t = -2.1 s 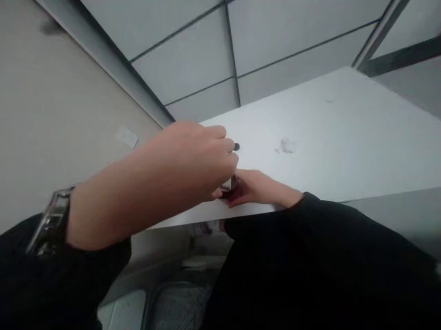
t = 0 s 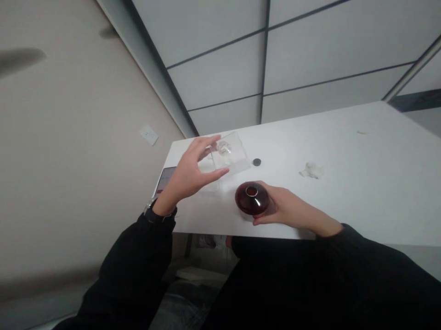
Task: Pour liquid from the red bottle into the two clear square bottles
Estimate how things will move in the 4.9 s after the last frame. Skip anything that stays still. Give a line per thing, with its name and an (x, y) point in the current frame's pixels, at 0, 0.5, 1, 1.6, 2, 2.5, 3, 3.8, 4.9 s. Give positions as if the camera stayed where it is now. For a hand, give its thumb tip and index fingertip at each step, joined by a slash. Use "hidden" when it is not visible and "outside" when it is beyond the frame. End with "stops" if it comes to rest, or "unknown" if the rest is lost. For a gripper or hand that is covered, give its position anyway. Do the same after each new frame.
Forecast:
red bottle: (252, 199) (262, 200) (280, 190) (260, 176) (258, 178) (258, 178) (258, 178) (261, 177) (271, 188)
clear square glass bottle: (227, 154) (228, 183) (230, 186) (229, 184) stops
clear square glass bottle: hidden hidden hidden hidden (207, 189) (207, 189) (211, 186) (212, 185) (229, 218)
left hand: (228, 170)/(223, 138) (229, 195)/(229, 172) (226, 196)/(226, 172) (229, 199)/(227, 169) (208, 210)/(189, 170) (216, 195)/(195, 167) (217, 197)/(201, 170) (219, 198)/(203, 170) (235, 231)/(221, 204)
right hand: (249, 224)/(242, 188) (254, 225)/(250, 191) (264, 206)/(263, 175) (252, 199)/(257, 164) (281, 190)/(285, 165) (297, 147)/(289, 145) (258, 169)/(254, 155) (262, 170)/(257, 163) (259, 196)/(276, 166)

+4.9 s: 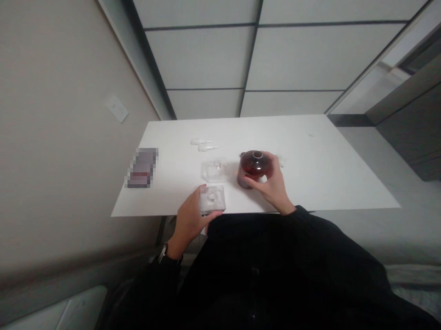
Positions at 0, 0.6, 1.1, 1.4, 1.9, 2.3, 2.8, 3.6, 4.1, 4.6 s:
red bottle: (254, 170) (250, 182) (250, 187) (246, 183) (245, 183) stops
clear square glass bottle: (212, 199) (225, 196) stops
left hand: (217, 210)/(205, 187) (229, 207)/(218, 182) stops
right hand: (243, 177)/(258, 152) (245, 201)/(252, 162) (246, 199)/(244, 174) (247, 197)/(239, 169) (247, 196)/(235, 167) (248, 196)/(234, 167) (247, 194)/(232, 167) stops

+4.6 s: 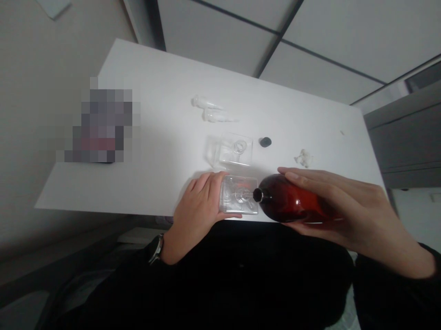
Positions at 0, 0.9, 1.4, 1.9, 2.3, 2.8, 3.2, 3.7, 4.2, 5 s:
red bottle: (297, 199) (309, 199) (314, 200) (318, 199) (325, 199) (324, 199) (325, 200) (318, 200) (306, 199) (294, 200)
right hand: (285, 214)/(282, 172) (300, 214)/(295, 173) (304, 213)/(299, 172) (311, 215)/(306, 174) (315, 211)/(311, 174) (321, 214)/(313, 175) (323, 215)/(311, 174) (316, 214)/(303, 175) (303, 209)/(290, 173) (285, 224)/(281, 177)

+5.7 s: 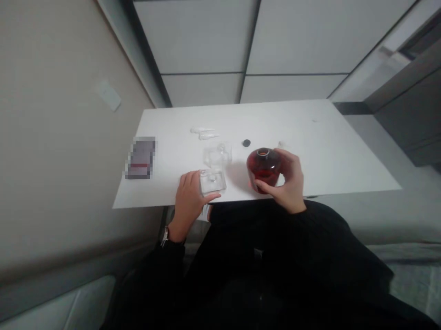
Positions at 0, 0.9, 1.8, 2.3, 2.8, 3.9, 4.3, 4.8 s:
red bottle: (264, 170) (277, 168) (273, 165) (271, 167) (261, 163) (259, 156) stops
clear square glass bottle: (218, 153) (218, 153) (224, 158) (233, 169) stops
clear square glass bottle: (213, 181) (197, 155) (213, 164) stops
left hand: (218, 193)/(204, 173) (200, 169)/(191, 142) (223, 168)/(222, 148) (226, 178)/(223, 156) (226, 179)/(222, 156) (225, 179)/(221, 154) stops
right hand: (252, 182)/(274, 151) (263, 182)/(281, 153) (259, 178)/(279, 151) (254, 177)/(281, 154) (255, 177)/(267, 148) (264, 163)/(253, 138) stops

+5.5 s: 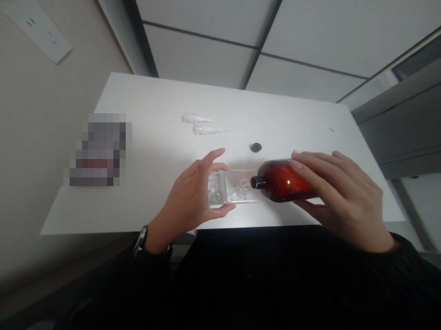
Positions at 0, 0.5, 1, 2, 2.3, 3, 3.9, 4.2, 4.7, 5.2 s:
red bottle: (287, 181) (286, 181) (288, 180) (295, 179) (299, 178) (302, 176) stops
right hand: (288, 186)/(290, 159) (290, 186)/(291, 161) (292, 186)/(290, 162) (297, 185)/(301, 159) (302, 184)/(304, 157) (304, 182)/(306, 156) (307, 182)/(306, 157) (306, 182)/(302, 156) (309, 181)/(305, 157) (311, 179)/(302, 158)

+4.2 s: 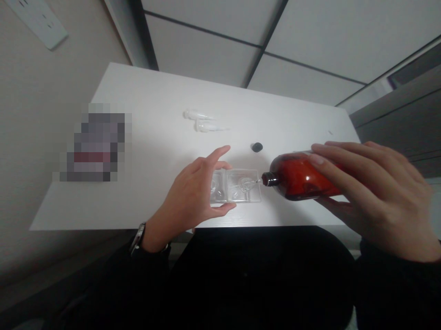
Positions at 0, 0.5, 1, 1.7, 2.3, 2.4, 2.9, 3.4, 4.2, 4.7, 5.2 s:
red bottle: (305, 175) (307, 175) (306, 174) (307, 173) (304, 173) (303, 174) (342, 198) (371, 253) (297, 192) (298, 190) (294, 185)
left hand: (228, 201)/(233, 156) (229, 201)/(233, 157) (229, 201)/(232, 155) (228, 201)/(232, 154) (230, 201)/(233, 155) (230, 201)/(234, 154) (213, 222)/(188, 145) (204, 210)/(186, 156) (201, 206)/(187, 155) stops
right hand: (310, 182)/(312, 155) (313, 181)/(315, 156) (315, 179)/(312, 157) (315, 179)/(312, 159) (308, 181)/(309, 158) (305, 182)/(307, 158) (305, 212)/(377, 168) (331, 267)/(392, 219) (292, 202)/(299, 170) (294, 200)/(296, 167) (299, 192)/(292, 165)

